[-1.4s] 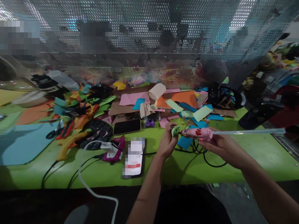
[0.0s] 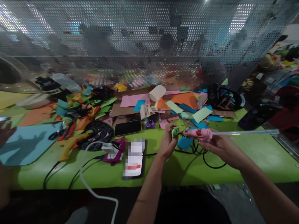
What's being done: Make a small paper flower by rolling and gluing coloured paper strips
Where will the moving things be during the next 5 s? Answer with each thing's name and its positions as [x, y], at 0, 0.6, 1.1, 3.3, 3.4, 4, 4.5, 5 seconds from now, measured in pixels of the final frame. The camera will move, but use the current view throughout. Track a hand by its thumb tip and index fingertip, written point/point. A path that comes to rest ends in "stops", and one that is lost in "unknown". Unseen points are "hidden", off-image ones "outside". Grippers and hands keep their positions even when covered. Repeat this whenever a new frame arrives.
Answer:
pink hot glue gun: [200, 133] [232, 131] [231, 141] stops
right hand: [199, 142]/[197, 140] [225, 135]/[220, 139] [233, 143]/[239, 151] [184, 138]/[183, 140] [184, 138]/[184, 140] [187, 137]/[184, 135] [186, 138]/[184, 136] [185, 136]/[181, 136]

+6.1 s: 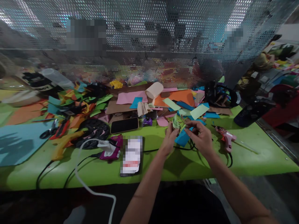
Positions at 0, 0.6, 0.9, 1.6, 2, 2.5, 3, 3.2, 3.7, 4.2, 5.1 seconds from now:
right hand: [185, 129]/[186, 125] [179, 133]/[180, 128] [183, 132]/[183, 127] stops

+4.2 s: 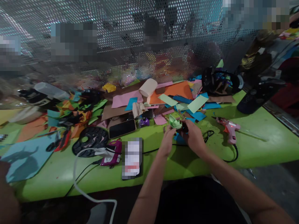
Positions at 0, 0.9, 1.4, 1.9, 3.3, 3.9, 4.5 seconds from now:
left hand: [176, 128]/[179, 121] [175, 129]/[179, 120] [176, 129]/[181, 120] [175, 127]/[179, 119] [179, 129]/[180, 125] [180, 129]/[180, 125] [182, 130]/[180, 125]
right hand: [182, 131]/[179, 124] [180, 130]/[179, 124] [179, 131]/[179, 124] [178, 131]/[180, 125] [180, 125]/[177, 126] stops

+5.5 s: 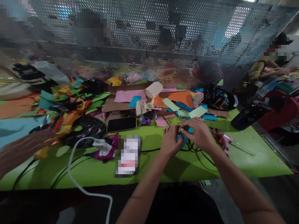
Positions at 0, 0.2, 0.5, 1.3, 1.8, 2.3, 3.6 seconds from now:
green rolled paper flower: [180, 129] [180, 130] [179, 130] [177, 127] [176, 125] [177, 124] [180, 119]
left hand: [181, 134]/[181, 129] [183, 135]/[182, 129] [184, 135]/[182, 129] [179, 133]/[181, 130] [173, 129]/[175, 121] [175, 129]/[177, 121] [178, 130]/[175, 117]
right hand: [183, 129]/[181, 130] [182, 128]/[182, 130] [182, 128]/[181, 130] [179, 129]/[177, 130] [185, 130]/[184, 125] [180, 131]/[176, 130] [183, 129]/[183, 128]

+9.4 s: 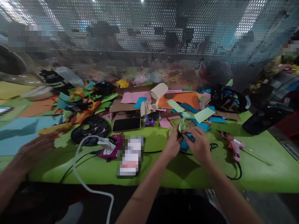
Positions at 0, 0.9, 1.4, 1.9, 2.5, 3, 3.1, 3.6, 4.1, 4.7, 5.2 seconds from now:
left hand: [185, 136]/[183, 122] [178, 128]/[180, 124] [180, 130]/[182, 126] [180, 130]/[180, 123] [180, 129]/[182, 122] [181, 129]/[183, 123] [181, 130]/[184, 124] [181, 132]/[183, 125] [181, 132]/[182, 125] [179, 131]/[182, 125] [180, 130]/[179, 123]

